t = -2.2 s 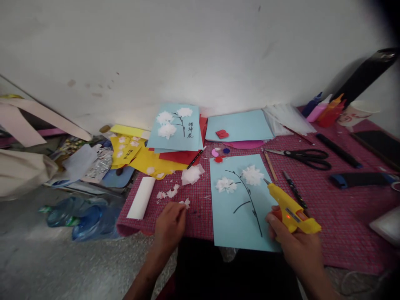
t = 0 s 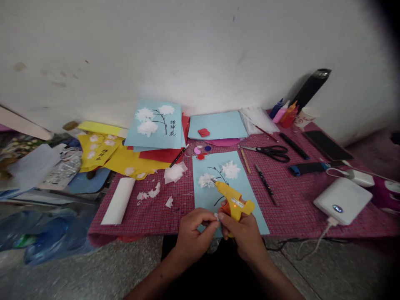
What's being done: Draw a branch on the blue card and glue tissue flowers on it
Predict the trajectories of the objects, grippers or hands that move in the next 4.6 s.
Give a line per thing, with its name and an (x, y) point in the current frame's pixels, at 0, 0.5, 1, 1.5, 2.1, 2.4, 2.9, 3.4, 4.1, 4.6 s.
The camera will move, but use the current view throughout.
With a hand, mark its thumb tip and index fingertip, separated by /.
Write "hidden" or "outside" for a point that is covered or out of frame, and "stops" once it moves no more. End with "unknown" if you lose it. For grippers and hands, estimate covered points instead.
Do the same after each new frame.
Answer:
yellow hot glue gun: (233, 198) (269, 188) (254, 194) (253, 195) (252, 197) (239, 202) (231, 201) (234, 201) (239, 201) (235, 198)
small white tissue piece: (216, 217) (205, 189) (207, 186) (209, 185) (207, 187) hidden hidden hidden hidden hidden
left hand: (216, 223)/(218, 226) (203, 195)/(206, 196) (204, 190)/(205, 195) (206, 188)/(206, 192) (205, 193)/(204, 189) (209, 192)/(206, 185) (205, 186)/(202, 181) (207, 189)/(204, 181) (208, 187)/(203, 178) (212, 182)/(207, 173)
right hand: (217, 212)/(221, 206) (249, 194)/(254, 191) (240, 203)/(242, 198) (240, 203)/(242, 199) (243, 205)/(241, 202) (236, 212)/(234, 211) (228, 210)/(224, 204) (231, 212)/(228, 205) (235, 210)/(232, 205) (232, 207)/(229, 206)

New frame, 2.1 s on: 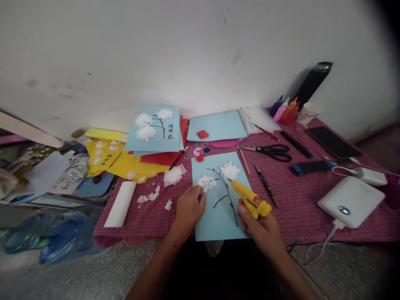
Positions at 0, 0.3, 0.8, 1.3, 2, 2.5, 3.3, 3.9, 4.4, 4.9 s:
yellow hot glue gun: (249, 199) (237, 204) (228, 203) (231, 203) (236, 203) (232, 201) (223, 196) (228, 195) (229, 195) (223, 197)
left hand: (203, 195)/(203, 191) (208, 194)/(204, 187) (203, 189)/(201, 183) (206, 191)/(202, 183) (207, 189)/(201, 180) (210, 184)/(205, 175) stops
right hand: (239, 207)/(239, 204) (232, 215)/(232, 213) (225, 213)/(222, 206) (228, 214)/(225, 208) (232, 213)/(230, 208) (228, 210)/(227, 208) (221, 204)/(220, 207) (226, 201)/(226, 204) (225, 202)/(223, 201) (221, 204)/(219, 203)

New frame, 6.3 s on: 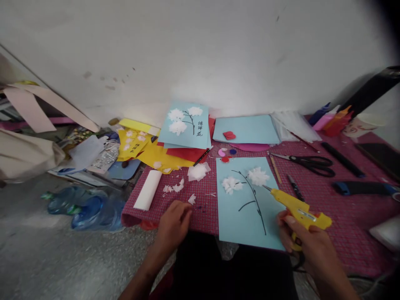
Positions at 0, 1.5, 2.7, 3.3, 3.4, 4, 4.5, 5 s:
yellow hot glue gun: (298, 210) (300, 212) (320, 212) (318, 212) (319, 212) (317, 212) (314, 211) (299, 210)
small white tissue piece: (192, 199) (203, 207) (238, 187) (240, 186) (240, 186) hidden hidden hidden
left hand: (190, 212)/(193, 211) (203, 212)/(201, 203) (242, 195)/(242, 197) (239, 188)/(241, 191) (239, 188)/(242, 190) (240, 193)/(238, 196) (242, 189)/(240, 191) (183, 194)/(186, 192)

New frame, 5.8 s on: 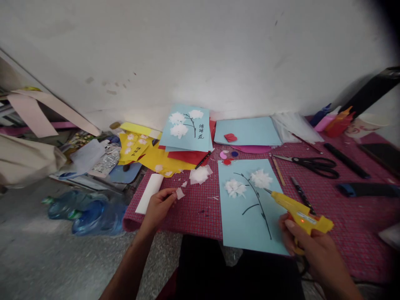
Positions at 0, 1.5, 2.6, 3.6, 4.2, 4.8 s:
yellow hot glue gun: (300, 214) hidden (331, 202) stops
small white tissue piece: (180, 193) (227, 208) (245, 233) (246, 230) (239, 197) (234, 193)
left hand: (177, 194)/(178, 191) (222, 210)/(222, 211) (242, 231)/(245, 222) (239, 231)/(243, 233) (234, 196)/(233, 196) (231, 193)/(231, 197)

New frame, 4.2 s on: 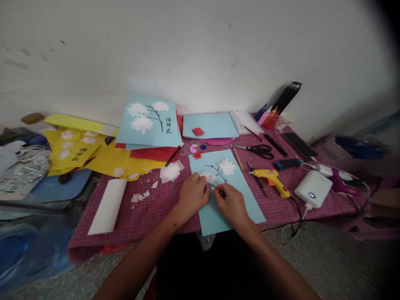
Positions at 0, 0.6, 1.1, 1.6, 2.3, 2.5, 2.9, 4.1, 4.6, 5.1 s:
left hand: (207, 187)/(206, 187) (204, 185)/(204, 188) (200, 186)/(205, 185) (200, 189)/(209, 184) (200, 196)/(210, 188) (200, 196)/(209, 188) (201, 198)/(209, 192) (201, 195)/(204, 178) (165, 213)/(171, 208) (169, 212)/(174, 208)
right hand: (217, 191)/(215, 191) (211, 187)/(210, 188) (209, 186)/(209, 185) (236, 201)/(237, 196) (238, 203)/(237, 200) stops

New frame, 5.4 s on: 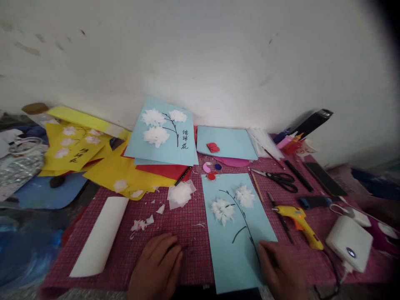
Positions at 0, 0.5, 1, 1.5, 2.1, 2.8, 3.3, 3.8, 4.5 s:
small white tissue piece: (161, 209) (161, 209) (161, 208) (202, 250) outside (231, 275) (232, 274) (233, 264) (237, 236)
left hand: (176, 253)/(183, 249) (136, 235)/(142, 227) (157, 212)/(159, 214) (203, 252)/(205, 255) outside (235, 284)/(231, 282) (233, 281)/(234, 282) (227, 262)/(231, 264) (216, 228)/(220, 215)

